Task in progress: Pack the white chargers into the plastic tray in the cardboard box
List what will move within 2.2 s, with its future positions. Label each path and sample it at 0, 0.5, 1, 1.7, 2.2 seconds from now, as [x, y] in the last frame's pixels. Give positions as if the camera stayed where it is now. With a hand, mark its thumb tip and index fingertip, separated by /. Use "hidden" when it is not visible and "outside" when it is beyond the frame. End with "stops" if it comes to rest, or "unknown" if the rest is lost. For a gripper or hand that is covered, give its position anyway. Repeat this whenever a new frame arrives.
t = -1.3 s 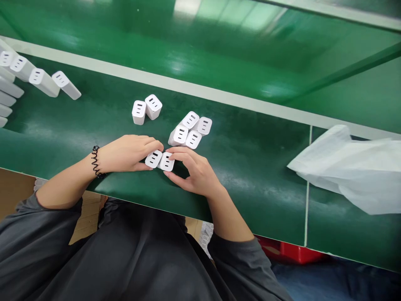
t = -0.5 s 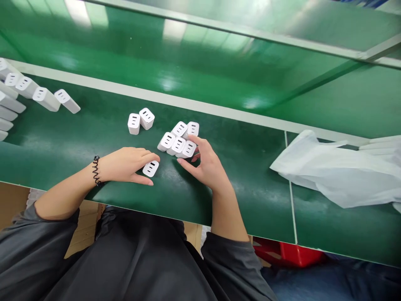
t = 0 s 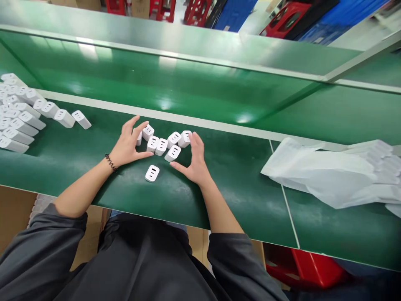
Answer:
white charger: [173, 153] [164, 148] [110, 132] [87, 137] [87, 137]
white charger: [152, 144] [147, 146] [91, 141] [64, 153] [55, 148]
white charger: [174, 139] [155, 136] hidden hidden hidden
white charger: [185, 138] [163, 132] hidden hidden hidden
white charger: [162, 146] [156, 146] [100, 133] [74, 137] [74, 137]
left hand: [153, 155]/[148, 124] [152, 155]/[152, 133] [95, 121]/[92, 107] [65, 140]/[60, 137] [63, 145]/[51, 145]
right hand: [172, 163]/[188, 135] [151, 153]/[158, 127] [104, 144]/[101, 118] [159, 156]/[157, 143] [158, 175]/[155, 157]

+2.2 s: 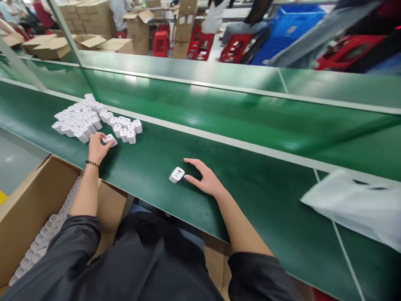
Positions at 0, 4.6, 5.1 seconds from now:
right hand: [185, 176]/[184, 161] outside outside

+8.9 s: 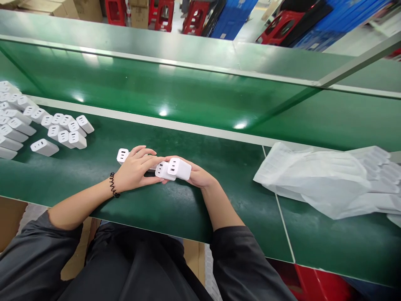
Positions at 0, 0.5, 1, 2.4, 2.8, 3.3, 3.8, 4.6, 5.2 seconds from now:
white charger: [123, 156] [123, 156] [123, 156] hidden hidden hidden [113, 155] hidden hidden
white charger: hidden hidden hidden [141, 159] [141, 159] [137, 159] [137, 159] [139, 162] [143, 167]
white charger: [152, 163] [151, 163] [150, 163] [149, 164] [150, 164] [149, 165] [149, 165] [148, 167] [153, 172]
white charger: [179, 169] [182, 160] [180, 163] [170, 168] [170, 167] [170, 167] [170, 167] [168, 168] [174, 171]
left hand: [163, 177]/[164, 159] [159, 171]/[160, 161] [157, 172]/[159, 152] [139, 172]/[146, 146] [141, 168]/[140, 154] [128, 162]/[142, 156] [116, 166]/[128, 141] [140, 175]/[146, 152] [151, 181]/[151, 159]
right hand: [177, 169]/[164, 159] [184, 170]/[176, 146] [177, 165]/[172, 149] [167, 178]/[163, 158] [165, 176]/[162, 159] [166, 176]/[162, 159] [166, 175]/[162, 160] [163, 178]/[161, 159] [161, 176]/[162, 161]

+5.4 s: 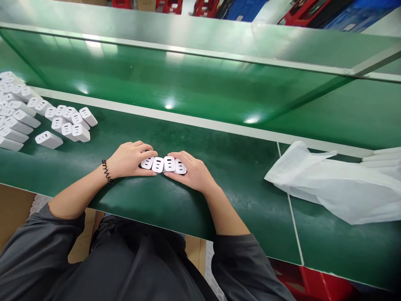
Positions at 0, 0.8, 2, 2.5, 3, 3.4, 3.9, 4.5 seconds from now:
white charger: hidden hidden [142, 156] [142, 156] [126, 155] [127, 155] [127, 155] [147, 166]
white charger: hidden hidden [144, 157] [144, 157] [135, 156] [136, 155] [136, 155] [156, 167]
white charger: [147, 162] [147, 161] hidden [146, 161] [146, 161] [146, 161] [146, 161] [168, 168]
white charger: [158, 165] [158, 162] [159, 152] [149, 127] stops
white charger: [169, 164] [168, 166] [167, 167] [167, 167] [167, 167] [167, 167] [166, 167] [179, 171]
white charger: [180, 166] [180, 168] [185, 152] [178, 143] [170, 136] stops
left hand: [156, 173]/[155, 156] [157, 171]/[155, 156] [159, 161]/[158, 147] [149, 133]/[145, 121] [130, 170]/[142, 146] [129, 170]/[140, 150] [133, 169]/[144, 152] [153, 177]/[159, 163]
right hand: [165, 172]/[167, 158] [170, 177]/[168, 160] [180, 159]/[182, 144] [177, 151]/[182, 131] [181, 152]/[182, 134] [164, 178]/[163, 153] [164, 176]/[161, 154] [165, 177]/[162, 157]

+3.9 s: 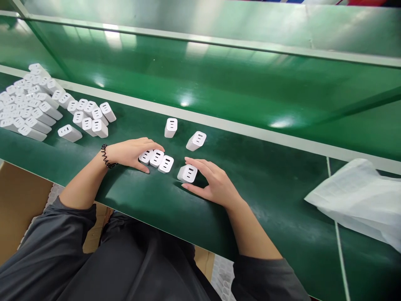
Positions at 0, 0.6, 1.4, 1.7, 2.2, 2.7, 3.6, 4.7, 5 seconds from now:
white charger: [145, 156] [166, 169] [166, 169] [165, 166] [166, 166] [169, 169] [171, 170] [169, 172] [168, 174]
white charger: [157, 158] [178, 173] [179, 174] [179, 171] [186, 156] [206, 146] [206, 142] stops
white charger: [166, 164] [190, 175] [191, 177] [190, 175] [190, 175] [190, 175] [182, 175] stops
white charger: [187, 173] [203, 179] [204, 179] [204, 180] [203, 180] [203, 180] [196, 180] stops
left hand: [150, 171]/[163, 153] [172, 182]/[178, 167] [168, 181]/[175, 166] [167, 179]/[171, 164] [169, 183]/[170, 163] [170, 179]/[180, 166] [176, 182]/[183, 164] [179, 189]/[186, 159] [179, 191]/[188, 159]
right hand: [183, 182]/[184, 158] [184, 183]/[184, 161] [184, 185]/[181, 168] [180, 184]/[175, 178] [182, 178]/[185, 157] [209, 162]/[205, 146] [181, 184]/[183, 167] [185, 187]/[184, 172] [184, 186]/[182, 172]

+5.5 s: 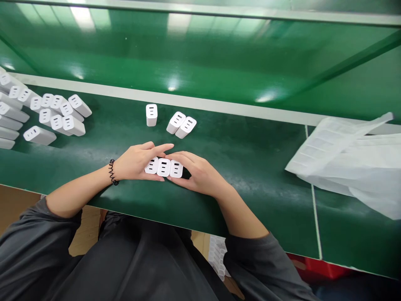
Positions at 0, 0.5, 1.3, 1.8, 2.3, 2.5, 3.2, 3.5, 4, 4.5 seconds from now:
white charger: [151, 166] [150, 166] [148, 166] [150, 167] [148, 165] [147, 164] [141, 169] [133, 183] [67, 205] [44, 261]
white charger: [164, 167] [163, 167] [161, 165] [161, 165] [156, 163] [156, 158] [146, 158] [131, 175] [46, 203] [39, 257]
white charger: [176, 169] [177, 169] [175, 166] [174, 166] [169, 164] [168, 153] [144, 153] [117, 171] [0, 215] [28, 259]
left hand: [164, 179]/[173, 145] [166, 178]/[174, 143] [161, 184]/[171, 147] [169, 184]/[174, 146] [169, 176]/[168, 148] [161, 148]/[158, 136] [142, 132]/[150, 131] [136, 181]/[133, 160] [57, 202]/[49, 191] [42, 254]/[35, 258]
right hand: [170, 175]/[165, 160] [171, 173]/[167, 157] [169, 176]/[166, 151] [169, 174]/[167, 151] [169, 177]/[168, 144] [172, 171]/[174, 143] [153, 168]/[147, 155] [143, 174]/[137, 159] [68, 211]/[39, 199] [112, 179]/[102, 177]

